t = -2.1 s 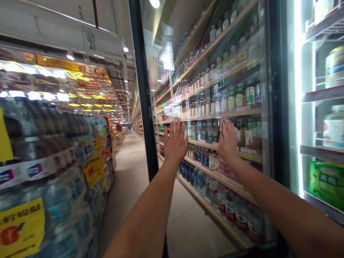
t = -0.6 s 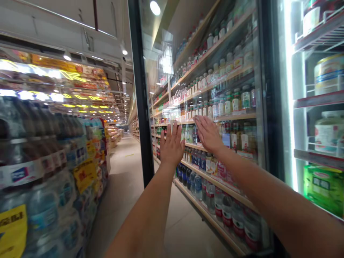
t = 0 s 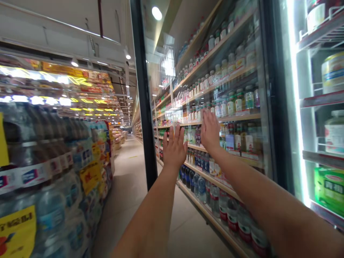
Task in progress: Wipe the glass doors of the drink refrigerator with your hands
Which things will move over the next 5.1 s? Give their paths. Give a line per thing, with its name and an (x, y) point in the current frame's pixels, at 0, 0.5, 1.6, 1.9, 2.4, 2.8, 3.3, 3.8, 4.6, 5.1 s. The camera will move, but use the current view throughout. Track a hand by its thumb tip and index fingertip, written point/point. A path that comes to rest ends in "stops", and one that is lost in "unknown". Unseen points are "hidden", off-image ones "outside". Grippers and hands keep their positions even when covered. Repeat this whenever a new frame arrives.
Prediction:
small white wipe: (208, 117) (208, 121) (215, 131) (218, 119) (202, 127) (214, 117) (228, 124) (205, 121) (207, 122) (211, 124)
black-framed glass refrigerator door: (204, 122) (205, 124) (207, 124) (207, 125) (204, 127) (205, 128) (206, 128) stops
right hand: (200, 126)/(198, 114) (205, 130)/(202, 117) (210, 141)/(209, 127) (211, 129)/(211, 116) (201, 135)/(199, 121) (209, 128)/(211, 114) (215, 131)/(220, 117) (202, 132)/(199, 118) (204, 134)/(201, 120) (207, 135)/(207, 120)

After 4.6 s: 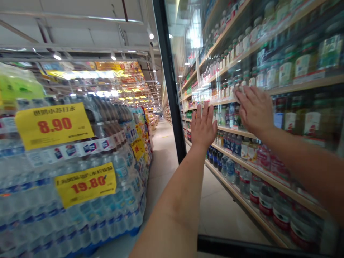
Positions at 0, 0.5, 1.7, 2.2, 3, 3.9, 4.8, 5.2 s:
small white wipe: (245, 94) (251, 97) (235, 103) (255, 112) (263, 145) (233, 157) (232, 161) (250, 155)
black-framed glass refrigerator door: (244, 102) (246, 102) (247, 101) (247, 98) (237, 92) (228, 110) (230, 108) (234, 107)
left hand: (215, 121)/(212, 105) (215, 122)/(212, 106) (215, 122)/(212, 106) (214, 120)/(212, 105) (212, 118)/(209, 105) (209, 137)/(206, 127) (211, 162)/(207, 151) (211, 163)/(207, 152)
right hand: (239, 111)/(236, 92) (242, 111)/(244, 91) (234, 116)/(229, 100) (251, 124)/(246, 109) (264, 154)/(255, 142) (234, 164)/(228, 152) (232, 170)/(229, 157) (242, 165)/(243, 151)

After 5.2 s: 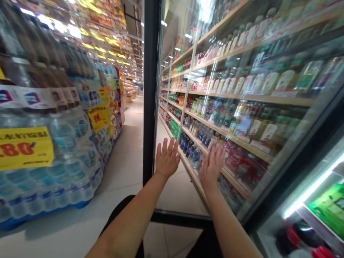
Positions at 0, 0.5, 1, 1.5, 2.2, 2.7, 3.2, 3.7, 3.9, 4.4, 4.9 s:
small white wipe: (216, 152) (199, 159) (201, 159) (208, 150) (226, 146) (227, 149) (212, 151) (220, 153) (267, 160) (221, 136) (196, 147)
black-framed glass refrigerator door: (218, 100) (219, 102) (219, 100) (218, 100) (221, 98) (220, 98) (218, 102) (217, 100) (216, 98) (221, 98) (224, 94)
left hand: (178, 153)/(177, 141) (179, 155)/(178, 143) (179, 154)/(178, 141) (179, 154)/(179, 142) (179, 155)/(179, 142) (185, 150)/(186, 135) stops
right hand: (206, 159)/(212, 147) (195, 166)/(196, 152) (197, 165)/(198, 152) (203, 158)/(207, 143) (210, 153)/(222, 141) (217, 157)/(228, 144) (208, 160)/(211, 145) (220, 162)/(224, 148) (256, 160)/(271, 149) (215, 149)/(216, 133) (203, 151)/(198, 137)

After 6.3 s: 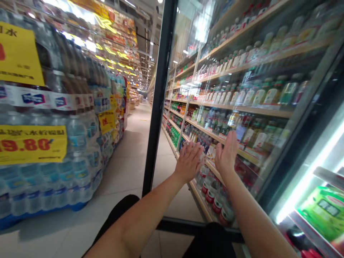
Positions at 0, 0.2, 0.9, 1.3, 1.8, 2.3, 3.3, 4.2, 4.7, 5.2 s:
small white wipe: (196, 151) (197, 142) (180, 136) (176, 135) (187, 144) (182, 132) (195, 130) (194, 146) (194, 140) (189, 136)
left hand: (202, 161)/(203, 147) (201, 152)/(207, 141) (184, 146)/(188, 135) (182, 146)/(186, 135) (192, 159)/(196, 145) (187, 148)/(193, 138) (197, 146)/(204, 137) (191, 159)/(202, 153) (193, 152)/(202, 146) (189, 148)/(198, 141)
right hand: (216, 147)/(227, 134) (216, 149)/(223, 138) (215, 153)/(220, 142) (216, 155)/(224, 144) (215, 155)/(223, 144) stops

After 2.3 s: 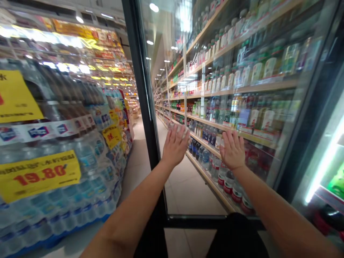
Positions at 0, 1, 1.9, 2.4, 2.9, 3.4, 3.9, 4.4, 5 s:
small white wipe: (179, 131) (192, 126) (195, 142) (194, 136) (188, 134) (180, 133) (171, 125) (186, 112) (211, 130)
left hand: (188, 146)/(192, 134) (198, 142)/(203, 130) (195, 156)/(204, 148) (195, 149)/(203, 141) (190, 146)/(198, 137) (184, 146)/(191, 136) (182, 137)/(183, 126) (195, 128)/(200, 117) (209, 140)/(218, 133)

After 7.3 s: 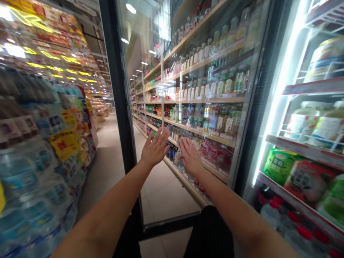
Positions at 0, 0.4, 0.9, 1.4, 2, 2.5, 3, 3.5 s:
small white wipe: (184, 144) (196, 135) (208, 132) (187, 145) (192, 134) (182, 149) (182, 153) (173, 182)
black-framed glass refrigerator door: (184, 102) (184, 101) (185, 102) (186, 104) (186, 104) (184, 105) (184, 106) (182, 108)
right hand: (182, 157)/(179, 143) (192, 145)/(190, 132) (197, 142)/(203, 130) (190, 150)/(184, 140) (189, 146)/(186, 134) (185, 156)/(178, 147) (185, 158)/(177, 150) (179, 188)/(168, 184)

